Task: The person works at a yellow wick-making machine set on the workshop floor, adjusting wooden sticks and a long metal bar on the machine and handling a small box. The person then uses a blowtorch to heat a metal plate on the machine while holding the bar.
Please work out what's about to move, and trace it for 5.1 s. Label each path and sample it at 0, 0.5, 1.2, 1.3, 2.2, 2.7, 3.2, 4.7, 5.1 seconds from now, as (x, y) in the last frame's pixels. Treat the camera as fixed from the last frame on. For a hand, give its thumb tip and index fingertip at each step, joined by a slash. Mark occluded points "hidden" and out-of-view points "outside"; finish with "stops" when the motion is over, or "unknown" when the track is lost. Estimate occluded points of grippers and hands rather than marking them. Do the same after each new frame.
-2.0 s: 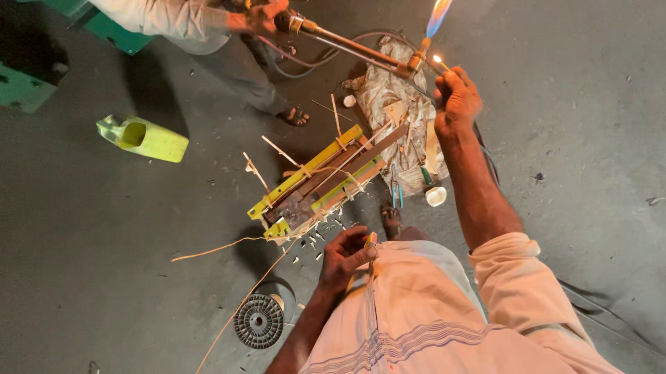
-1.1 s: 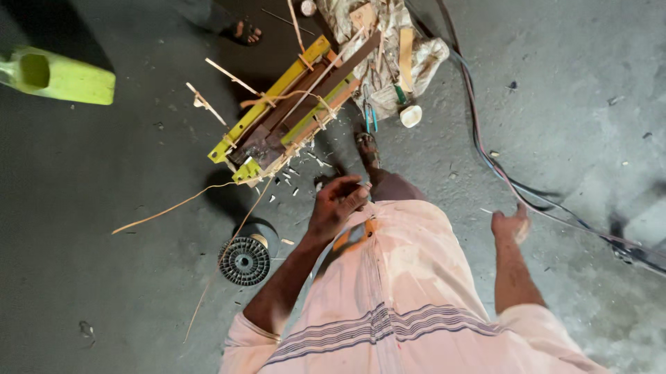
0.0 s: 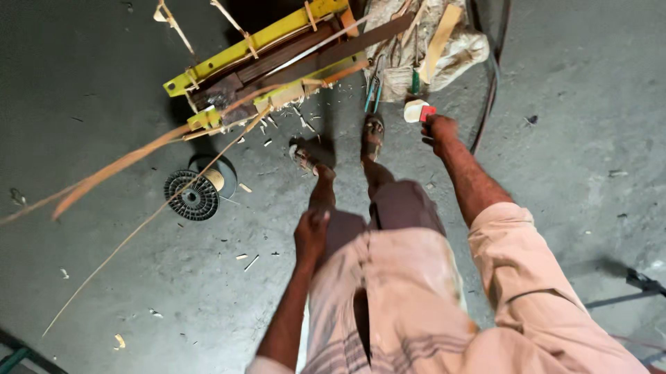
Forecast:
small red matchbox: (428, 113) (415, 54) (394, 30) stops
rusty metal plate with long flat handle: (304, 68) (304, 68) (304, 68) (304, 68) (307, 71) (311, 67) (320, 72) (232, 274) (247, 296)
left hand: (327, 214)/(317, 208) (332, 256)/(320, 253) (305, 251)/(295, 248) (306, 251)/(295, 250) (318, 232)/(310, 230) (316, 208)/(310, 203) (305, 217)/(298, 211) (254, 272)/(260, 260) (268, 313)/(282, 311)
right hand: (422, 110)/(420, 111) (408, 58)/(411, 59) (357, 86)/(349, 74) (358, 77)/(350, 65) (336, 40)/(337, 29) (364, 51)/(355, 39) (374, 56)/(373, 51) (343, 243)/(341, 220) (410, 166)/(412, 157)

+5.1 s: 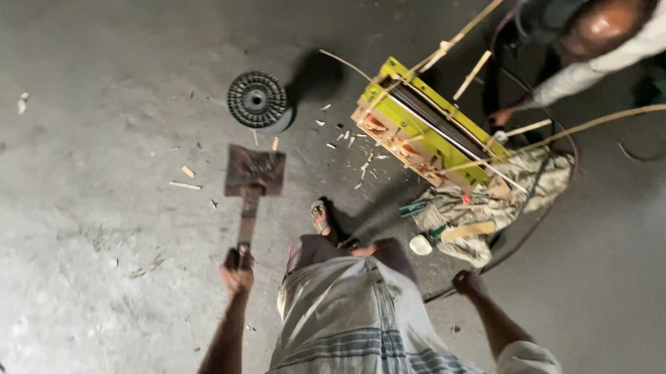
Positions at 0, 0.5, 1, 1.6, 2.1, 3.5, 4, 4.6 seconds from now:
rusty metal plate with long flat handle: (249, 213) (299, 287) (335, 320) (335, 332) (196, 236) (403, 255) (403, 243) (413, 218)
long thin silver metal strip: (453, 142) (453, 142) (453, 142) (453, 142) (453, 142) (444, 155) (440, 153) (425, 95)
left hand: (245, 243)/(248, 255) (316, 311)/(322, 328) (370, 323)/(373, 337) (365, 325)/(369, 342) (290, 232)/(286, 234) (407, 129)/(411, 126) (403, 120)/(407, 119) (388, 75)/(381, 76)
right hand: (441, 274)/(445, 271) (346, 171)/(342, 168) (300, 195)/(296, 191) (241, 148)/(225, 130) (328, 247)/(315, 206) (382, 267)/(383, 274) (381, 261)/(383, 265) (397, 244)/(408, 243)

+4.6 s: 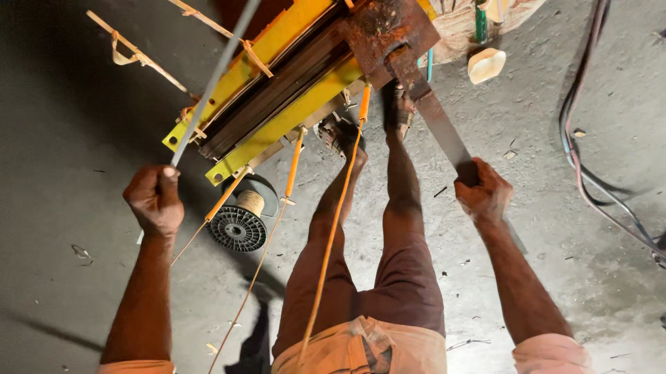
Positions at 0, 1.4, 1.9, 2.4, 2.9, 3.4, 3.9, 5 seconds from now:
long thin silver metal strip: (206, 96) (251, 72) (230, 73) (244, 75) (272, 103) (276, 93) stops
left hand: (171, 167)/(174, 173) (174, 178)/(175, 185) (160, 180)/(162, 188) (163, 184)/(164, 193) (184, 182)/(181, 189) (202, 152)/(195, 161) (206, 151)/(202, 152) (206, 152)/(196, 163)
right hand: (463, 177)/(472, 157) (443, 199)/(457, 197) (472, 189)/(479, 171) (478, 189)/(487, 173) (454, 167)/(461, 149) (455, 164)/(460, 139) stops

